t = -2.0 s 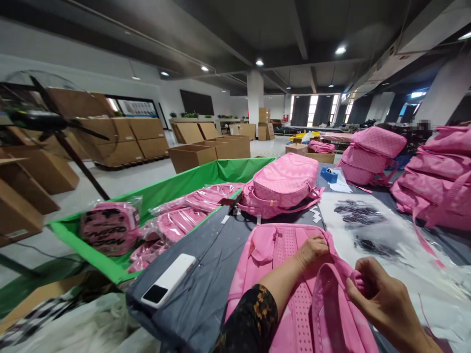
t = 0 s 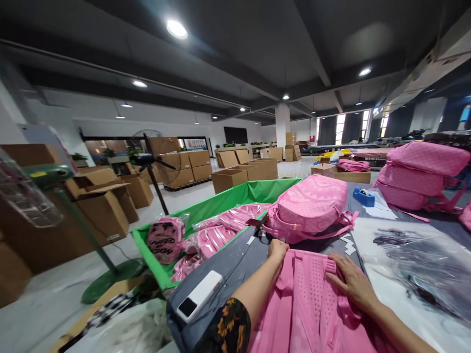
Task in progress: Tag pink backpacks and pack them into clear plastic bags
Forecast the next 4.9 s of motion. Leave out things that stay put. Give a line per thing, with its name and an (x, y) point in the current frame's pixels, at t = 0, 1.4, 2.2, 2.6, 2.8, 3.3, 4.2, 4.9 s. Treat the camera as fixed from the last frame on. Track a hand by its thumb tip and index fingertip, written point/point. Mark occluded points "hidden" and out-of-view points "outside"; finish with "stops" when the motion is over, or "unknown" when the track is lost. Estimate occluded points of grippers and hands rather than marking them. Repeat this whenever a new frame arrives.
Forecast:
pink backpack: (309, 309) outside outside (327, 334) (323, 334) outside outside outside
right hand: (328, 272)/(326, 257) (342, 281)/(334, 273) (335, 269)/(334, 266) (297, 256)/(304, 254) (297, 259)/(303, 255) (306, 313)/(301, 295) outside outside

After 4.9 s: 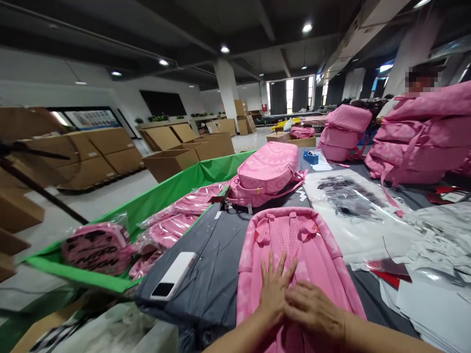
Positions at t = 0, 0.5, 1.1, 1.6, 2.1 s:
pink backpack: (293, 279) (289, 261) (284, 254) (291, 262) (298, 286)
clear plastic bag: (353, 208) (353, 208) (350, 207) (355, 204) (317, 228)
left hand: (300, 283)/(296, 256) (309, 255)/(304, 236) (305, 262)/(302, 239) (305, 251)/(304, 236) (284, 240)/(286, 250)
right hand: (293, 303)/(285, 299) (328, 214)/(324, 213) (365, 196)/(370, 200) (353, 188)/(361, 192) (308, 239)/(316, 244)

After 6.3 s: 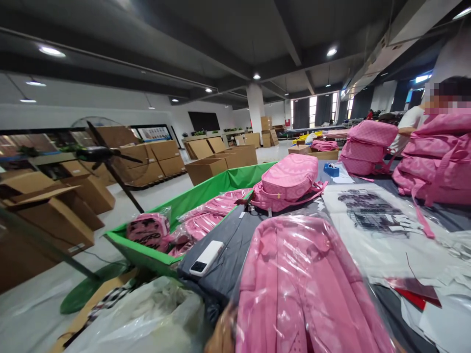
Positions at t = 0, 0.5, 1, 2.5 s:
pink backpack: (303, 294) (304, 300) (306, 258) (308, 244)
clear plastic bag: (303, 289) (304, 300) (307, 265) (305, 264)
left hand: (234, 290)/(239, 287) (245, 321)/(242, 314) unknown

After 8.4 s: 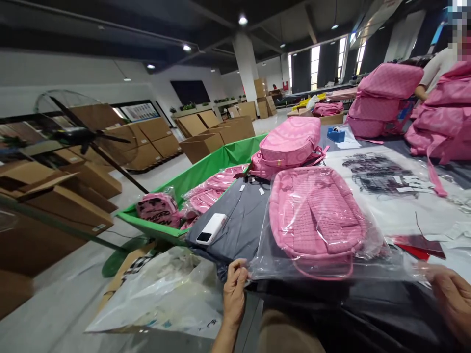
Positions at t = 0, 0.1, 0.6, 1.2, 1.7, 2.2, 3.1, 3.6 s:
clear plastic bag: (322, 227) (321, 226) (320, 224) (322, 224) (315, 223) (311, 218) (314, 220) (316, 219)
left hand: (245, 269)/(250, 278) (245, 264)/(251, 271) (324, 271)/(310, 251) (314, 248)/(309, 255) (314, 245)/(306, 254) (316, 249)/(304, 256) (315, 245)/(306, 255) (313, 246)/(308, 252)
right hand: (425, 262)/(420, 274) (416, 256)/(413, 266) (410, 250)/(404, 252) (412, 251)/(405, 252) outside outside outside (346, 253)/(352, 259)

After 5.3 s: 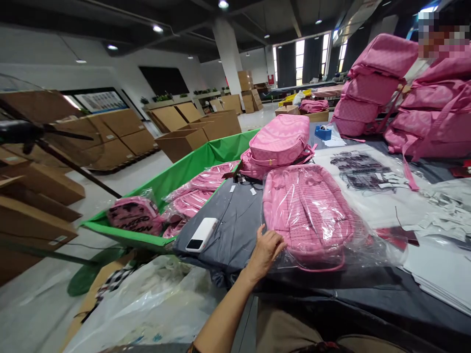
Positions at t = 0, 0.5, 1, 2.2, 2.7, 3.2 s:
pink backpack: (307, 211) (306, 212) (306, 212) hidden (303, 200) (173, 114)
clear plastic bag: (312, 220) (311, 221) (310, 221) hidden (302, 203) (169, 116)

